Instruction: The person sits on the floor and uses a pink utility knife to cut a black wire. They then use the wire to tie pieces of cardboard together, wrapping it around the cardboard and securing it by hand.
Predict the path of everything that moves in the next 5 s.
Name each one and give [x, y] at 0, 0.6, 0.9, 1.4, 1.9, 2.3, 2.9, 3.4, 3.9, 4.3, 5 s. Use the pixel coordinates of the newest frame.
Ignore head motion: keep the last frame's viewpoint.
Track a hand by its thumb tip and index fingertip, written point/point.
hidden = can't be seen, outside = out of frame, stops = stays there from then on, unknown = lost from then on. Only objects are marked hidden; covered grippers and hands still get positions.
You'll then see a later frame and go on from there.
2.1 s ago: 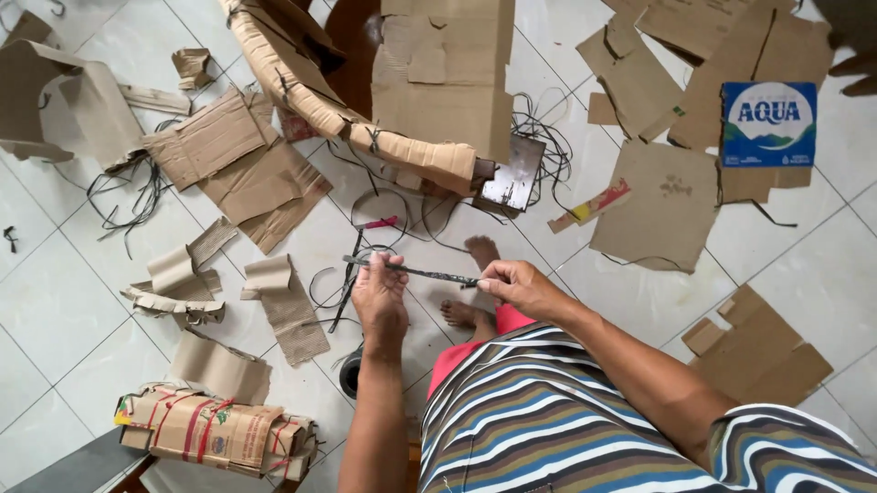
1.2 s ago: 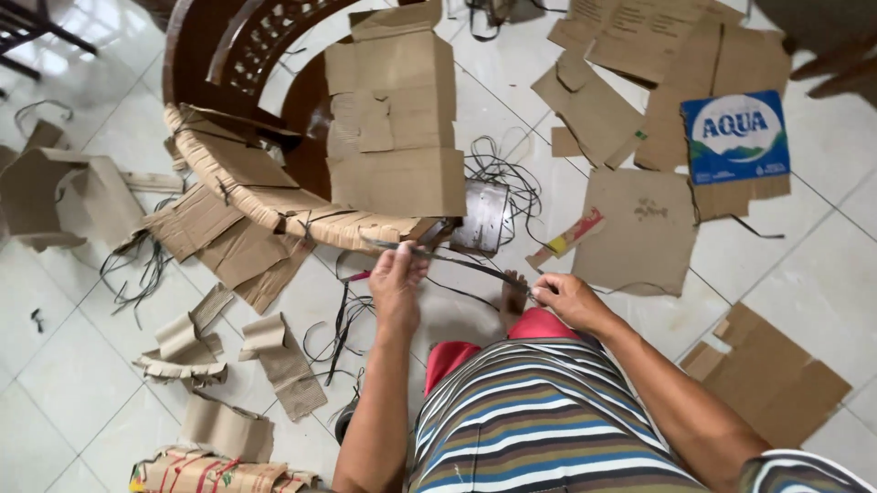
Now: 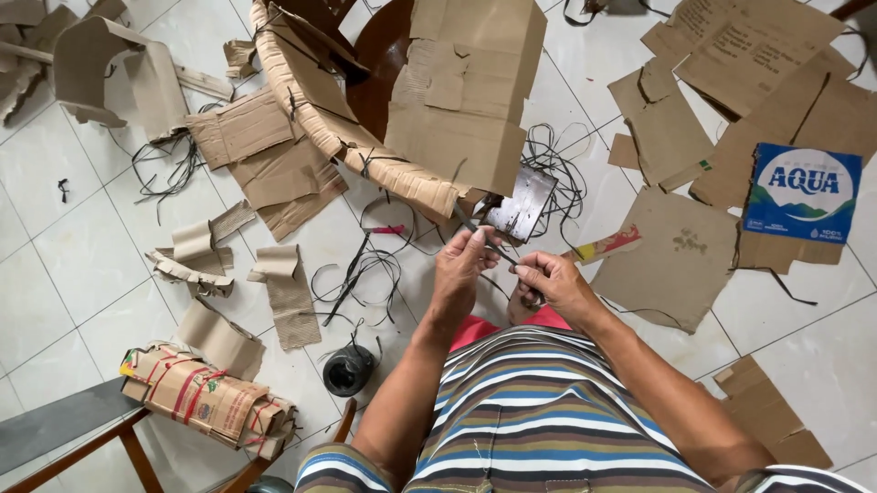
black plastic tie strip: [504, 255] [587, 257] [612, 264] [653, 259] [663, 253] [675, 230] [641, 46] outside outside outside outside
curved wooden chair partly wrapped in cardboard: [377, 89] [376, 83] [378, 85] [357, 95] [343, 112] [350, 100] [367, 92] [359, 65] stops
left hand: [480, 231]/[492, 228] [446, 177]/[414, 200] [440, 194]/[412, 200] [399, 208]/[369, 206] [338, 217]/[320, 221] [341, 218]/[327, 231] [348, 216]/[312, 232] [510, 37]/[507, 51] outside outside outside
right hand: [516, 269]/[513, 269] [590, 264]/[581, 266] [613, 271]/[602, 272] [654, 263]/[645, 263] [670, 258]/[656, 259] [675, 239]/[664, 238] [649, 59]/[638, 61] outside outside outside outside

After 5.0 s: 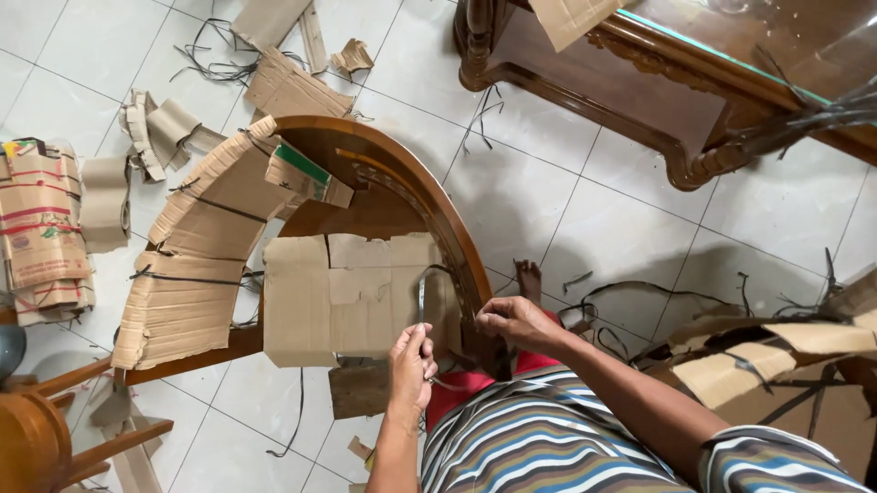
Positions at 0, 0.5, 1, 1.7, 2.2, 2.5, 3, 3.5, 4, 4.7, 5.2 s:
black plastic tie strip: [422, 304] [439, 281] [423, 236] [444, 298] [458, 339] [431, 417] [437, 316] [445, 310] [454, 309] [438, 290] [441, 310]
creased brown cardboard sheet: [575, 16] [575, 16] outside [449, 166] [448, 228] [486, 222] [490, 254] [483, 238] [482, 242] [488, 247] [486, 250]
left hand: [422, 327]/[429, 328] [443, 292]/[452, 292] [431, 251]/[440, 250] [455, 152]/[447, 165] [380, 328]/[366, 335] [347, 434]/[335, 429] [502, 314]/[468, 311] [504, 324]/[480, 303] [479, 306]/[477, 303] [455, 284]/[458, 290] [460, 292]/[460, 298]
right hand: [480, 319]/[481, 330] [554, 85]/[555, 87] [601, 19]/[601, 20] [561, 171]/[550, 168] [540, 231]/[538, 234] [536, 246]/[537, 245] [535, 296]/[535, 295] [474, 288]/[491, 236] [477, 277]/[493, 231] [478, 293]/[491, 243] [475, 279]/[482, 257]

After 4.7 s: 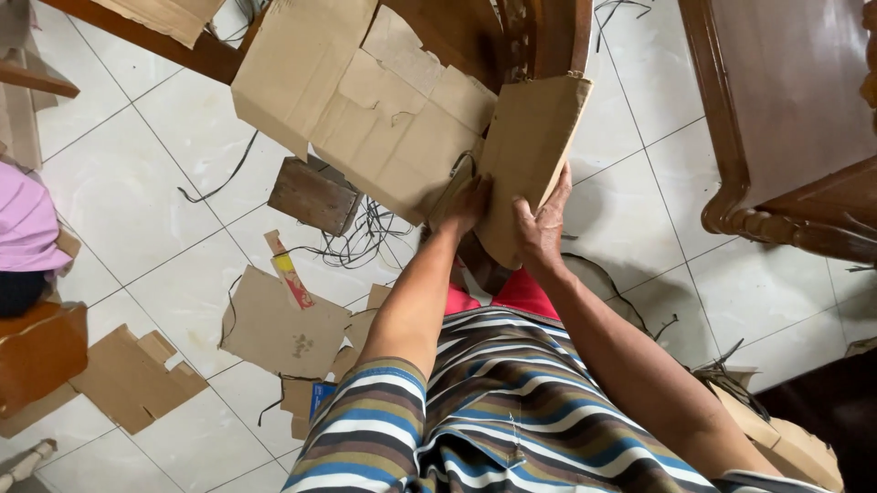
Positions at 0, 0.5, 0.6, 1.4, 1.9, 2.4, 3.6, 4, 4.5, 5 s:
black plastic tie strip: [466, 162] [451, 183] [440, 197] [444, 183] [462, 143] [467, 146] [473, 131] [474, 118] [448, 179] [450, 168]
creased brown cardboard sheet: [532, 153] [526, 154] [528, 156] [520, 150] [529, 150] [530, 168] [521, 170] [519, 162] [521, 151] [541, 141]
left hand: [491, 170]/[480, 176] [487, 181]/[475, 184] [477, 192]/[466, 193] [472, 196]/[463, 191] [499, 156]/[489, 166] [496, 146]/[486, 167] [469, 191]/[468, 186] [476, 165]/[474, 179] [438, 178]/[440, 177] [458, 182]/[457, 167]
right hand: [517, 198]/[571, 158] [528, 183]/[543, 164] [529, 181]/[531, 164] [517, 183]/[562, 160] [513, 190]/[544, 166] [514, 201]/[544, 179] [507, 196]/[538, 171] [507, 191]/[542, 165] [532, 177]/[561, 164] [489, 190]/[483, 173]

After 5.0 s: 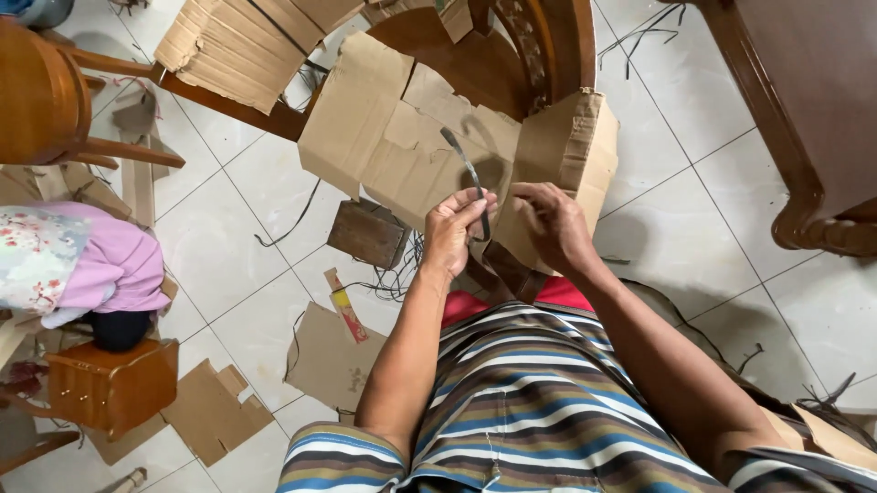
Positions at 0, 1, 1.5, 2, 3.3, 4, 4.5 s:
black plastic tie strip: [478, 189] [470, 209] [480, 208] [480, 211] [520, 183] [510, 187] [527, 200]
left hand: [487, 201]/[485, 188] [471, 197]/[471, 198] [484, 203]/[482, 203] [476, 201]/[478, 202] [518, 194]/[516, 195] [492, 224]/[492, 225] [518, 206]/[535, 194]
right hand: [515, 205]/[508, 190] [476, 223]/[475, 223] [489, 217]/[485, 223] [490, 219]/[484, 220] [529, 196]/[523, 191] [499, 200]/[493, 192] [526, 235]/[504, 251]

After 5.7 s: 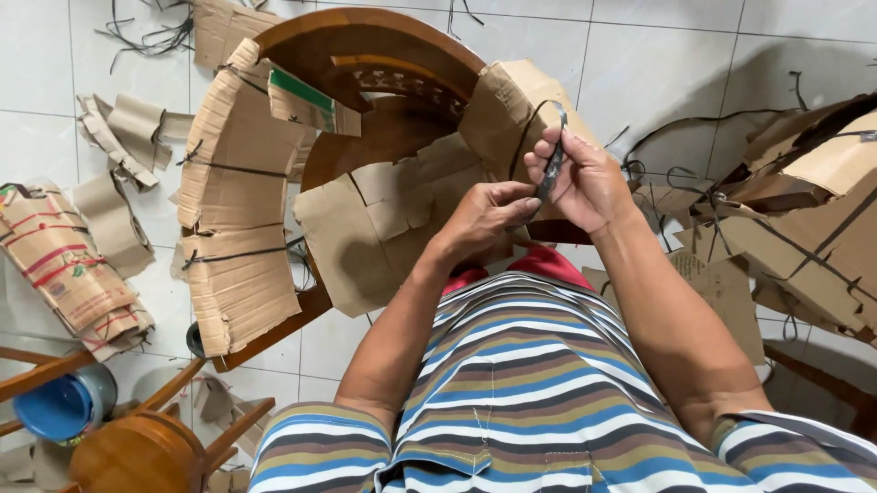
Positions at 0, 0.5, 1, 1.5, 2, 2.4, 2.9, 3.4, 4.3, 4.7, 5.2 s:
black plastic tie strip: [552, 167] [524, 174] [543, 172] [540, 173] [543, 176] [544, 175] [541, 177] [546, 167] [550, 170] [525, 162] [573, 160]
left hand: [542, 201]/[544, 196] [527, 141]/[530, 146] [541, 150]/[554, 156] [544, 158]/[542, 159] [543, 160]/[544, 157] [539, 156]/[534, 151] [543, 165]/[542, 158] [539, 171]/[541, 172] [524, 158]/[527, 163] [434, 170]/[435, 177] [323, 219]/[330, 222]
right hand: [566, 133]/[547, 133] [523, 174]/[521, 170] [547, 172]/[536, 177] [549, 174]/[544, 175] [547, 175]/[542, 175] [550, 175]/[545, 175] [548, 177]/[544, 176] [550, 180]/[547, 175] [561, 172]/[559, 169] [600, 158]/[601, 160] [739, 128]/[737, 137]

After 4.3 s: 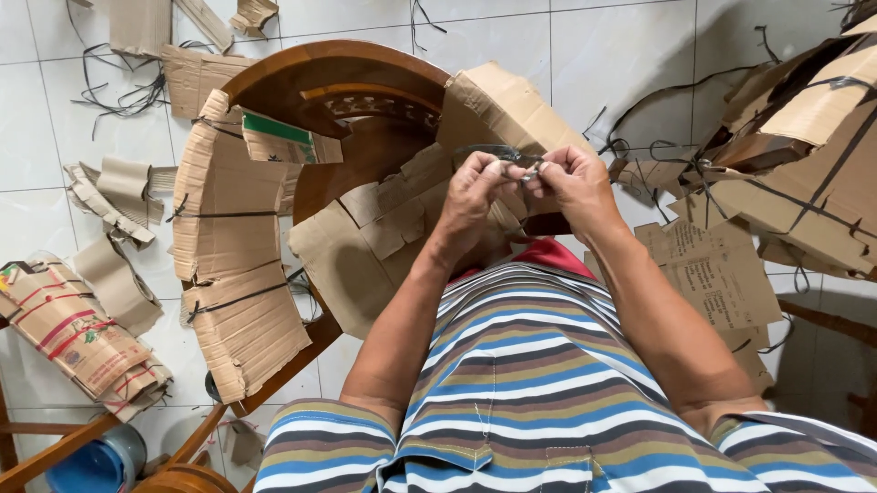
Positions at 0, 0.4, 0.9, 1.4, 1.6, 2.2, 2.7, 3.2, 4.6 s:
black plastic tie strip: [528, 167] [503, 162] [550, 152] [615, 149] [614, 151] [661, 57] [529, 166] [500, 203] [508, 179]
left hand: [500, 160]/[504, 165] [417, 184]/[420, 191] [318, 248]/[325, 251] [295, 276]/[297, 269] [286, 281]/[294, 278] [386, 201]/[398, 207] [527, 164]/[534, 171] [484, 131]/[492, 135] [510, 186]/[508, 197]
right hand: [539, 167]/[537, 165] [575, 147]/[576, 150] [706, 96]/[706, 104] [855, 78]/[851, 75] [867, 65]/[852, 112] [688, 63]/[684, 78] [517, 196]/[508, 212] [510, 243]/[502, 259] [496, 189]/[510, 176]

